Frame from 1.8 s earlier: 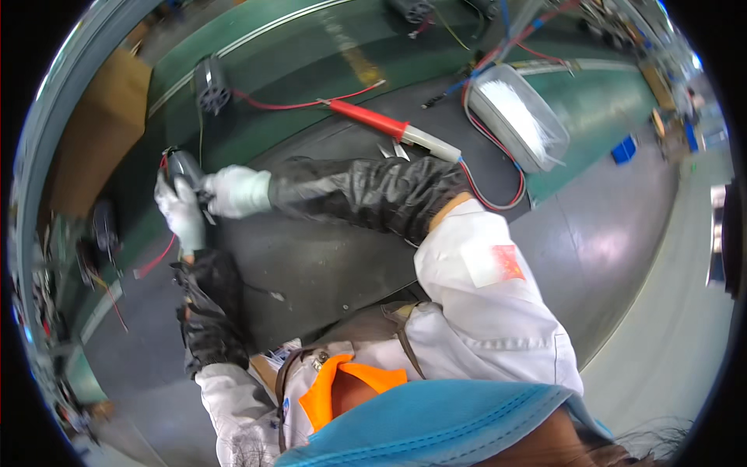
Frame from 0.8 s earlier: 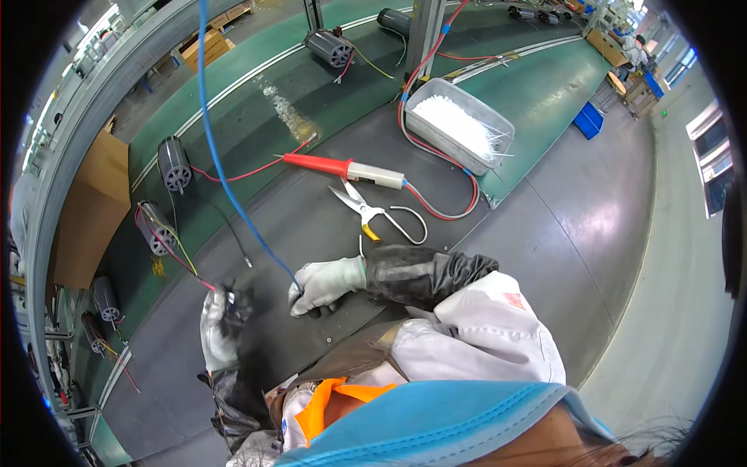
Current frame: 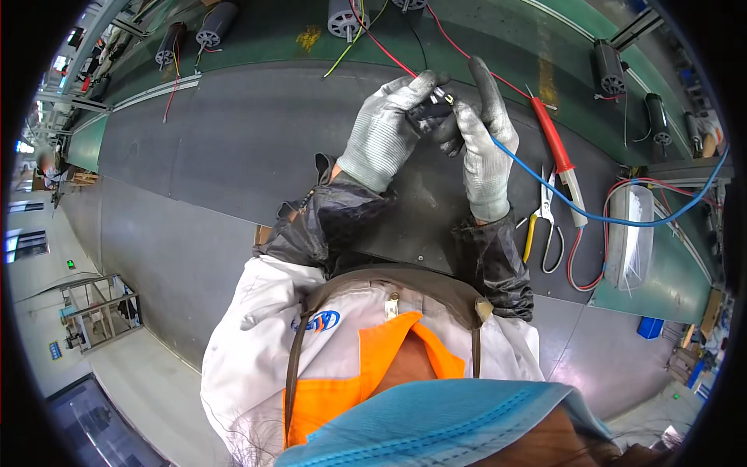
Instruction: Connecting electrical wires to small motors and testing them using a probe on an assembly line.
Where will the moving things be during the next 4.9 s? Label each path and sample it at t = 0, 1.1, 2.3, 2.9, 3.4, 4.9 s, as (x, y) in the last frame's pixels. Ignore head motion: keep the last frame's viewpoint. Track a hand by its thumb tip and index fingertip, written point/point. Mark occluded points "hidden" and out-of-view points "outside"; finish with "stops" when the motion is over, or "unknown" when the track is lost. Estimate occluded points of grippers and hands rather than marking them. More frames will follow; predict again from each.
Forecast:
red and white test probe: (560, 158) (551, 132) (414, 55) (413, 49) (553, 150) (565, 163)
blue test lead with clip: (496, 142) (440, 132) (471, 161) (478, 161) (430, 132) (607, 172)
left hand: (420, 76)/(446, 81) (382, 78)/(406, 79) (391, 87)/(419, 94) (398, 89)/(425, 93) (360, 71)/(393, 82) outside
right hand: (461, 109)/(474, 70) (537, 167)/(552, 131) (446, 65)/(440, 53) (441, 59)/(442, 49) (569, 188)/(575, 167) (489, 143)/(485, 123)

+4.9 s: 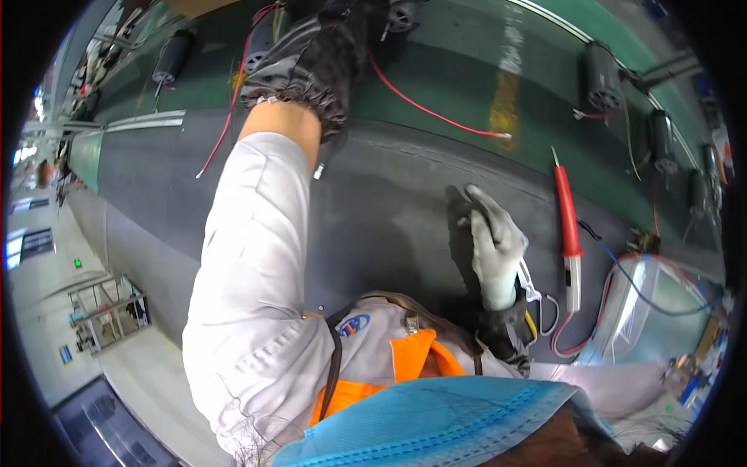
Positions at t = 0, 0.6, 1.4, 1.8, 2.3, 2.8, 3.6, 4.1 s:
gray motor with wires: (400, 15) (390, 253) (382, 291) (374, 293) (359, 301) (368, 303) (387, 306) (395, 298)
white zip tie: hidden hidden hidden (424, 302) (355, 262) (408, 249) (415, 247) (441, 223)
left hand: outside (382, 247)/(361, 180) (389, 277)/(364, 229) (373, 240)/(359, 223) (366, 232)/(327, 264) (387, 240)/(381, 228) (394, 256)/(406, 234) (398, 269)/(406, 256)
right hand: (473, 216)/(472, 190) (625, 322)/(625, 308) (655, 304)/(661, 286) (454, 287)/(443, 265) (389, 298)/(372, 287) (422, 250)/(418, 224) (433, 253)/(431, 235) (471, 203)/(469, 200)

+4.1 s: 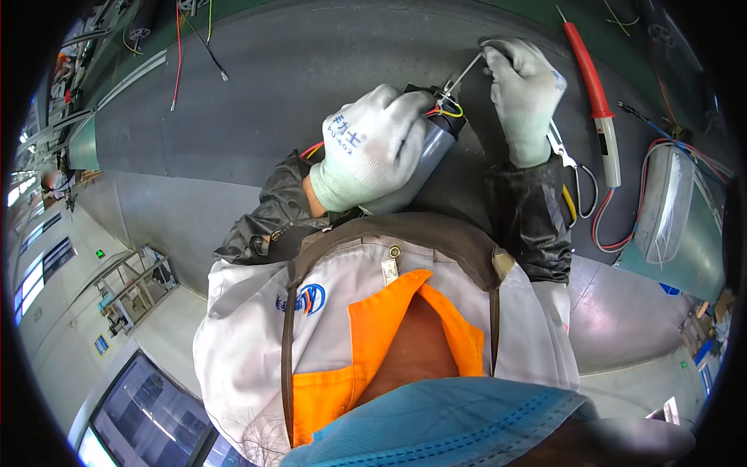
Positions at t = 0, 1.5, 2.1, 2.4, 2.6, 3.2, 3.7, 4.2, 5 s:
gray motor with wires: (420, 152) (401, 158) (401, 158) (401, 158) (405, 154) outside stops
blue test lead with clip: (648, 121) (648, 121) (648, 121) (648, 121) (648, 121) (648, 121) (560, 96) (592, 158) (516, 109)
yellow-handled scissors: (566, 163) (512, 217) (491, 153) (553, 129) (565, 138) stops
white zip tie: (462, 76) (434, 61) (442, 66) hidden hidden hidden hidden hidden hidden
left hand: (419, 118)/(427, 100) (402, 86)/(453, 54) (415, 55)/(443, 34) (289, 240)/(336, 166) (386, 212)/(387, 124) outside (389, 65)/(405, 71) (493, 19)/(509, 24) (430, 28)/(460, 38)
right hand: (492, 52)/(490, 51) (517, 243)/(540, 217) (477, 190)/(496, 129) (527, 161)/(538, 135) (449, 183)/(459, 172) (596, 123)/(591, 107) (483, 108)/(478, 104) (561, 95)/(563, 52) (479, 74)/(483, 32)

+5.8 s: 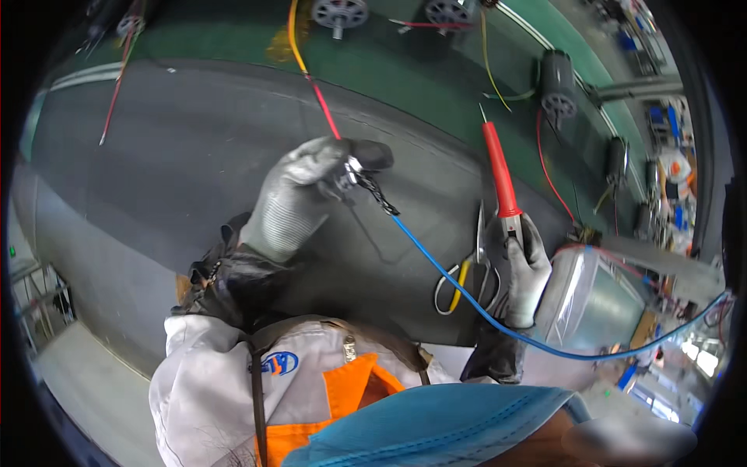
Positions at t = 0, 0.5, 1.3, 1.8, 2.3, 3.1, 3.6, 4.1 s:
gray motor with wires: (449, 12) (449, 12) (449, 12) hidden hidden (355, 227) (336, 185) (306, 203)
red and white test probe: (507, 198) (395, 82) (535, 242) (530, 251) stops
blue test lead with clip: (403, 228) (374, 239) (351, 225) (574, 245) stops
left hand: (329, 148)/(349, 145) (287, 158)/(322, 151) (290, 127)/(334, 135) (160, 108)/(143, 98) (349, 102)/(363, 72) (363, 200)/(373, 143) (287, 123)/(298, 168) (325, 156)/(292, 171)
right hand: (509, 241)/(522, 216) (420, 104)/(419, 86) (503, 281)/(538, 251) (514, 215)/(496, 194) outside (414, 304)/(426, 262) (234, 317)/(238, 300) (417, 345)/(398, 312)

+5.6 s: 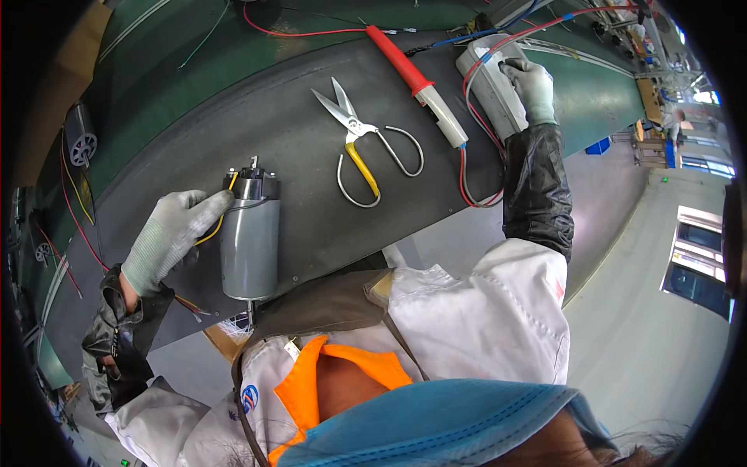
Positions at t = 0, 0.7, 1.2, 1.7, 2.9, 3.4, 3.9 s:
gray motor with wires: (251, 237) (247, 239) (239, 239) (231, 228) (276, 239) (247, 255) (246, 256)
white zip tie: hidden (528, 94) (239, 260) hidden (249, 163) (244, 171) (240, 179)
left hand: (227, 194)/(213, 226) (227, 194)/(210, 231) (214, 183)/(203, 230) (207, 234)/(205, 229) (239, 173)/(237, 160) (224, 187)/(216, 176) (235, 214)/(221, 199)
right hand: (501, 66)/(503, 64) (535, 77)/(536, 69) (265, 252)/(247, 232) (251, 276)/(237, 264) (246, 163)/(232, 143) (238, 180)/(250, 172) (249, 149)/(262, 148)

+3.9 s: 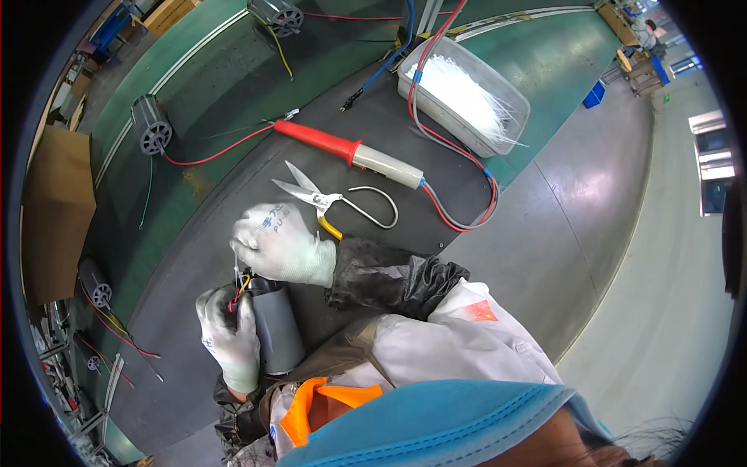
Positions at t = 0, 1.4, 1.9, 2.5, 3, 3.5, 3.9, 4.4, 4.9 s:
red and white test probe: (348, 152) (348, 152) (348, 152) (348, 152) (348, 152) (348, 152) (341, 145) (348, 130) (348, 130)
yellow-handled scissors: (323, 203) (323, 203) (323, 203) (315, 207) (318, 226) (319, 225) (319, 225) (329, 221) (364, 245)
white zip tie: (237, 271) (239, 275) (236, 251) (237, 253) (210, 246) (196, 263) (206, 253) (213, 239) (220, 232)
left hand: (244, 299)/(227, 291) (236, 307)/(224, 302) (236, 302)/(229, 300) (243, 293)/(239, 284) (233, 273)/(240, 265) (224, 264)/(234, 262) (220, 269)/(234, 270) (225, 258)/(236, 257) (227, 252)/(238, 251)
right hand: (234, 246)/(246, 241) (225, 273)/(234, 279) outside (350, 249)/(324, 222) (360, 256)/(341, 227) (430, 223)/(409, 181) (367, 225)/(351, 199) (354, 259)/(334, 236) (394, 274)/(380, 237)

